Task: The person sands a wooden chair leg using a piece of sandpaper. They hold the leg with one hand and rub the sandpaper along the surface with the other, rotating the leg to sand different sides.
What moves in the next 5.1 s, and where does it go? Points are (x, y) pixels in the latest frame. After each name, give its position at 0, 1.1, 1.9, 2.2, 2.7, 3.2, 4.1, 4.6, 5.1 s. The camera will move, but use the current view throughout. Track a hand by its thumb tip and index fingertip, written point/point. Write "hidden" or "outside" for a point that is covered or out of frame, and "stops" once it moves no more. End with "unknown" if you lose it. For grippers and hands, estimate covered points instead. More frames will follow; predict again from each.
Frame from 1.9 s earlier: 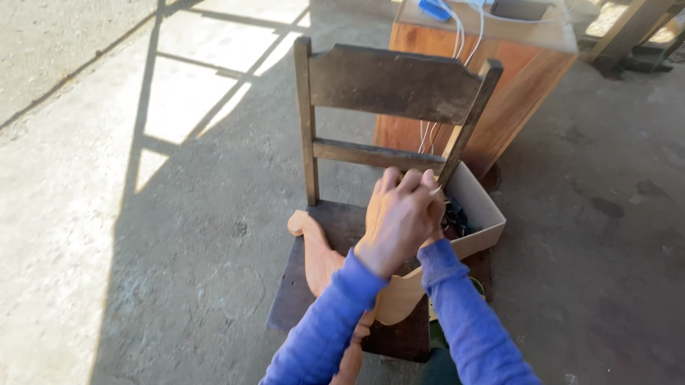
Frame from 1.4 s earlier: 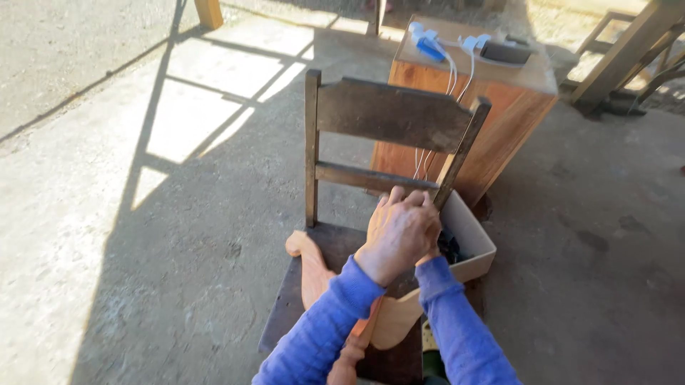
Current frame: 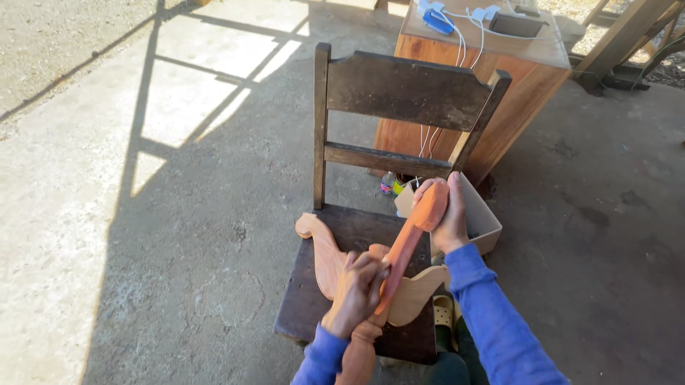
carved wooden three-legged pedestal: (383, 287) (389, 267) (379, 274) (368, 276) (376, 276) (380, 274) (382, 282) (388, 273) (385, 272)
small piece of sandpaper: (383, 267) (394, 272) (407, 254) (414, 239) (409, 259) (405, 253) (408, 222) (413, 198) (410, 197)
left hand: (387, 271)/(390, 264) (395, 284)/(400, 260) (403, 262)/(408, 240) (404, 258)/(412, 232) (401, 270)/(411, 245) (401, 261)/(408, 240) (401, 236)/(406, 223) (413, 208)/(418, 196) (410, 206)/(416, 198)
right hand: (461, 174)/(429, 192) (432, 184)/(430, 177) (429, 188)/(423, 188) (430, 188)/(424, 188) (432, 189)/(425, 191) (436, 182)/(424, 185) (437, 181)/(425, 187) (440, 179)/(434, 181) (444, 177)/(441, 182)

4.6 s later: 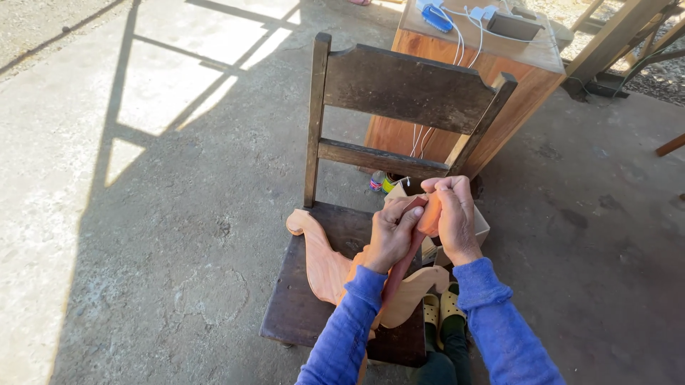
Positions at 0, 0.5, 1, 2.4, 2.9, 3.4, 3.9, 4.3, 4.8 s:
carved wooden three-legged pedestal: (389, 284) (386, 283) (386, 282) (384, 285) (370, 279) (371, 278) (366, 276) (379, 277) (379, 273)
small piece of sandpaper: (415, 205) (412, 204) (405, 209) (395, 249) (423, 217) (443, 183) (423, 200) (410, 263) (423, 251)
left hand: (415, 216)/(421, 203) (412, 214)/(418, 205) (408, 213)/(413, 205) (396, 251)/(401, 237) (421, 229)/(424, 216) (440, 195)/(445, 184) (424, 212)/(428, 201) (394, 284)/(404, 254) (407, 272)/(419, 247)

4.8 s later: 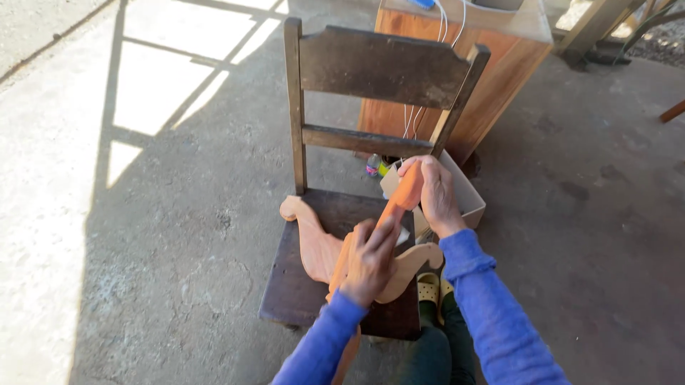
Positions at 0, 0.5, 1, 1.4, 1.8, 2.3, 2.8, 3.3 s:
small piece of sandpaper: (401, 234) (389, 264) (403, 233) (395, 255) (394, 262) (381, 247) (384, 239) (383, 228)
left hand: (388, 256)/(397, 230) (380, 276)/(388, 250) (391, 251)/(399, 225) (387, 273)/(392, 244) (383, 273)/(392, 250) (380, 259)/(383, 249) (382, 252)/(384, 241) (383, 240)/(386, 226)
right hand: (428, 162)/(406, 174) (423, 161)/(408, 173) (405, 172)/(413, 171) (406, 170)/(413, 170) (410, 170)/(415, 173) (423, 165)/(412, 178) stops

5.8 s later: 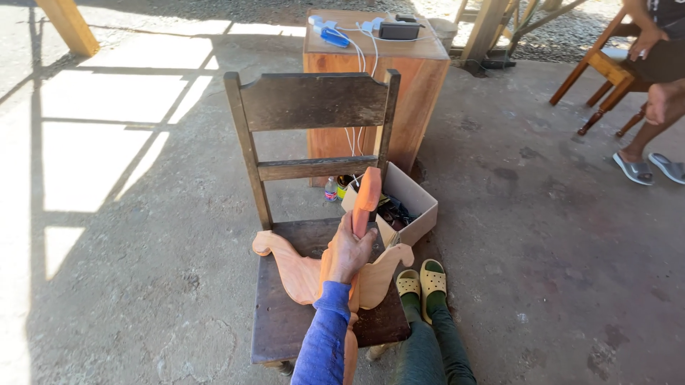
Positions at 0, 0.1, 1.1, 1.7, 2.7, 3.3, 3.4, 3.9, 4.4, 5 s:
carved wooden three-legged pedestal: (345, 269) (344, 269) (347, 253) (346, 252) (352, 249) stops
small piece of sandpaper: hidden hidden hidden hidden hidden hidden hidden (385, 210) (394, 185) (398, 176)

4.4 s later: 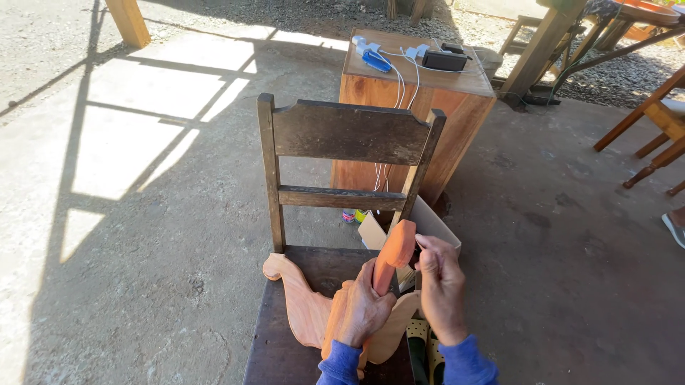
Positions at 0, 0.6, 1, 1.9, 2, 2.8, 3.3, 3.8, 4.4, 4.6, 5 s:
small piece of sandpaper: (421, 245) (427, 237) (420, 234) (422, 231) (425, 247) (416, 223) (414, 235) (416, 223) (428, 241) stops
right hand: (430, 252)/(419, 243) (418, 233)/(412, 233) (424, 234)/(416, 235) (430, 236)/(421, 236) (430, 241)/(419, 237) (410, 226)/(420, 236) (407, 235)/(414, 241) (408, 225)/(419, 236) (432, 240)/(423, 237) (435, 239)/(428, 248) (438, 235)/(433, 250)

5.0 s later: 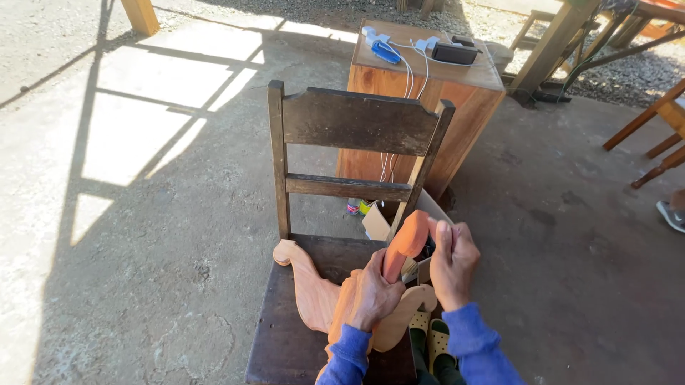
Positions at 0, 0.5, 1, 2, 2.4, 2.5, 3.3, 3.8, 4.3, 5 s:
carved wooden three-legged pedestal: (368, 297) (365, 298) (364, 301) (366, 297) (362, 305) (362, 301) (356, 302) (357, 299) (358, 303) (358, 307)
small piece of sandpaper: (435, 228) (433, 222) (416, 274) (376, 254) (367, 271) (366, 277) (365, 265) (360, 275) (352, 299) (341, 320)
left hand: (399, 284)/(390, 251) (399, 282)/(388, 247) (400, 289)/(388, 254) (375, 266)/(379, 262) (366, 283)/(371, 278) (363, 294)/(368, 288) (365, 272)/(368, 268) (360, 281)/(362, 277) (356, 298)/(358, 297) (345, 336)/(346, 323)
right hand: (442, 220)/(437, 235) (442, 216)/(432, 226) (434, 270)/(419, 276) (412, 196)/(405, 204) (401, 205)/(406, 205) (400, 206)/(409, 202) (406, 206)/(417, 201) (408, 209)/(418, 201) (408, 210)/(418, 203) (412, 212)/(422, 206)

